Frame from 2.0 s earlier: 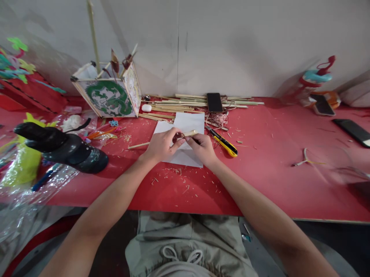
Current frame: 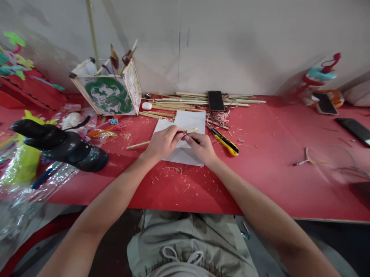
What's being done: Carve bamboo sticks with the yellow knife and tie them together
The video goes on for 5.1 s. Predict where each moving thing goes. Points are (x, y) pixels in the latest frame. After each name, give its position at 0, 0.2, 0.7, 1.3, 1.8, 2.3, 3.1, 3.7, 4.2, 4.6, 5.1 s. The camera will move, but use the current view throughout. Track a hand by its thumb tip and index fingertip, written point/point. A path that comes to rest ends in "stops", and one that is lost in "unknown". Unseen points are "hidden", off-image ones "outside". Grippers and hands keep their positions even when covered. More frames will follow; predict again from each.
thin reddish-brown cord: (184, 134) (185, 134) (184, 134) (185, 132) (187, 130) (188, 132) (190, 130) stops
right hand: (184, 136)/(182, 141) (185, 136)/(182, 142) (186, 135)/(182, 140) (186, 135)/(183, 140) (186, 134)/(184, 141) (187, 134)/(186, 142) (189, 133)/(185, 140) (190, 132)/(186, 139) (191, 132)/(186, 138) (191, 132)/(186, 140) (190, 134)/(189, 145)

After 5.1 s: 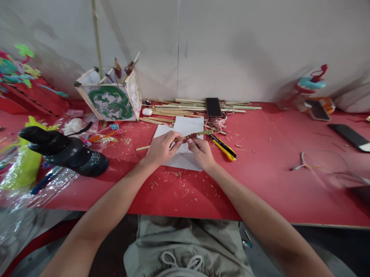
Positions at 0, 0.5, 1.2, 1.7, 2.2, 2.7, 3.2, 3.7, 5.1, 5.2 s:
left hand: (182, 142)/(181, 139) (177, 137)/(178, 138) (177, 138)/(179, 134) (180, 142)/(182, 139) (176, 137)/(180, 135) (181, 140)/(182, 139) (182, 141)/(181, 140) (184, 143)/(178, 140) (180, 139)/(179, 137) (180, 140)/(179, 137)
right hand: (188, 139)/(188, 150) (187, 140)/(182, 145) (187, 140)/(183, 147) (187, 140)/(183, 146) (188, 139)/(182, 144) (186, 140)/(182, 146) (187, 140)/(184, 148) (188, 139)/(186, 144) (197, 131)/(199, 139) (200, 130)/(201, 136)

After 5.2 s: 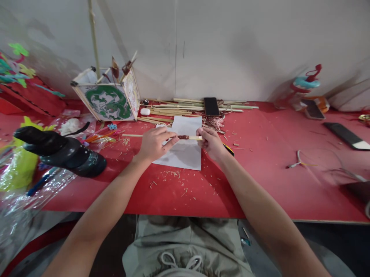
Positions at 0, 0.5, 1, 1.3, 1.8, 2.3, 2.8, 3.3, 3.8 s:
thin reddish-brown cord: (185, 138) (183, 133) stops
left hand: (179, 139)/(177, 136) (174, 134)/(172, 132) (174, 136)/(172, 133) (174, 134)/(172, 133) (176, 138)/(174, 134) (175, 136)/(173, 133) (172, 133)/(172, 134) (172, 134)/(172, 133) (175, 137)/(173, 132)
right hand: (199, 129)/(200, 135) (192, 138)/(191, 136) (189, 137)/(191, 137) stops

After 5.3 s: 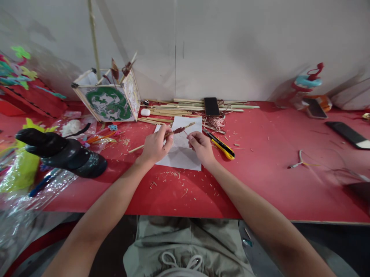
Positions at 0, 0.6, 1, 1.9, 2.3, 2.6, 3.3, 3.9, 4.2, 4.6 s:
bamboo stick with brown wrapping: (169, 135) (169, 136) (169, 136) (168, 138) (169, 136) (169, 136) (169, 137) (168, 144) stops
thin reddish-brown cord: (183, 131) (184, 132) (184, 132) (183, 136) (183, 136) (183, 133) (185, 132) (185, 137) stops
left hand: (171, 136)/(171, 133) (171, 136)/(173, 134) (172, 135)/(173, 136) (175, 138)/(175, 136) (176, 137)/(175, 135) (174, 135)/(174, 133) (175, 137)/(175, 135) (181, 142)/(184, 138) stops
right hand: (188, 136)/(189, 140) (189, 136)/(189, 140) (189, 136)/(189, 139) (180, 145)/(180, 149) (179, 148)/(179, 151) (186, 140)/(185, 143) (192, 134)/(194, 135) (187, 141)/(184, 138) stops

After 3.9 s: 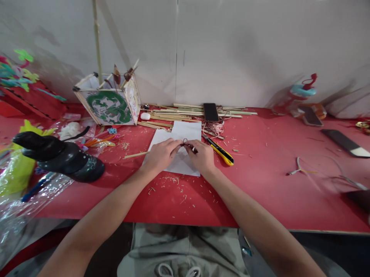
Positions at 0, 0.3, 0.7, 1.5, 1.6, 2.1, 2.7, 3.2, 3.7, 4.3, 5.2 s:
thin reddish-brown cord: (184, 142) (184, 143) (184, 143) (183, 147) (183, 147) (188, 148) (188, 150) stops
left hand: (180, 147)/(183, 143) (180, 148)/(183, 144) (179, 148)/(182, 144) (180, 150)/(182, 149) (180, 150)/(182, 149) (185, 151)/(185, 149) (186, 152)/(186, 150) (184, 153)/(186, 149) (183, 150)/(183, 150) (182, 150)/(183, 150) (184, 154)/(184, 152)
right hand: (186, 146)/(183, 143) (187, 146)/(184, 144) (187, 146)/(184, 144) (186, 149)/(183, 147) (186, 149)/(182, 147) (189, 151)/(186, 148) (188, 152)/(185, 150) (189, 152)/(186, 152) (189, 151)/(186, 150) (189, 150)/(185, 149) (189, 151)/(186, 152)

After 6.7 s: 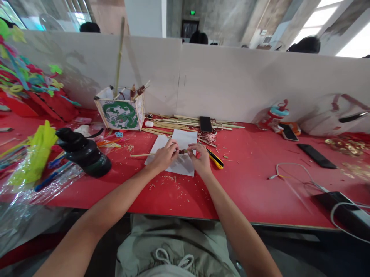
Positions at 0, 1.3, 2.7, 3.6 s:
right hand: (188, 151)/(187, 150) (185, 153)/(183, 155) stops

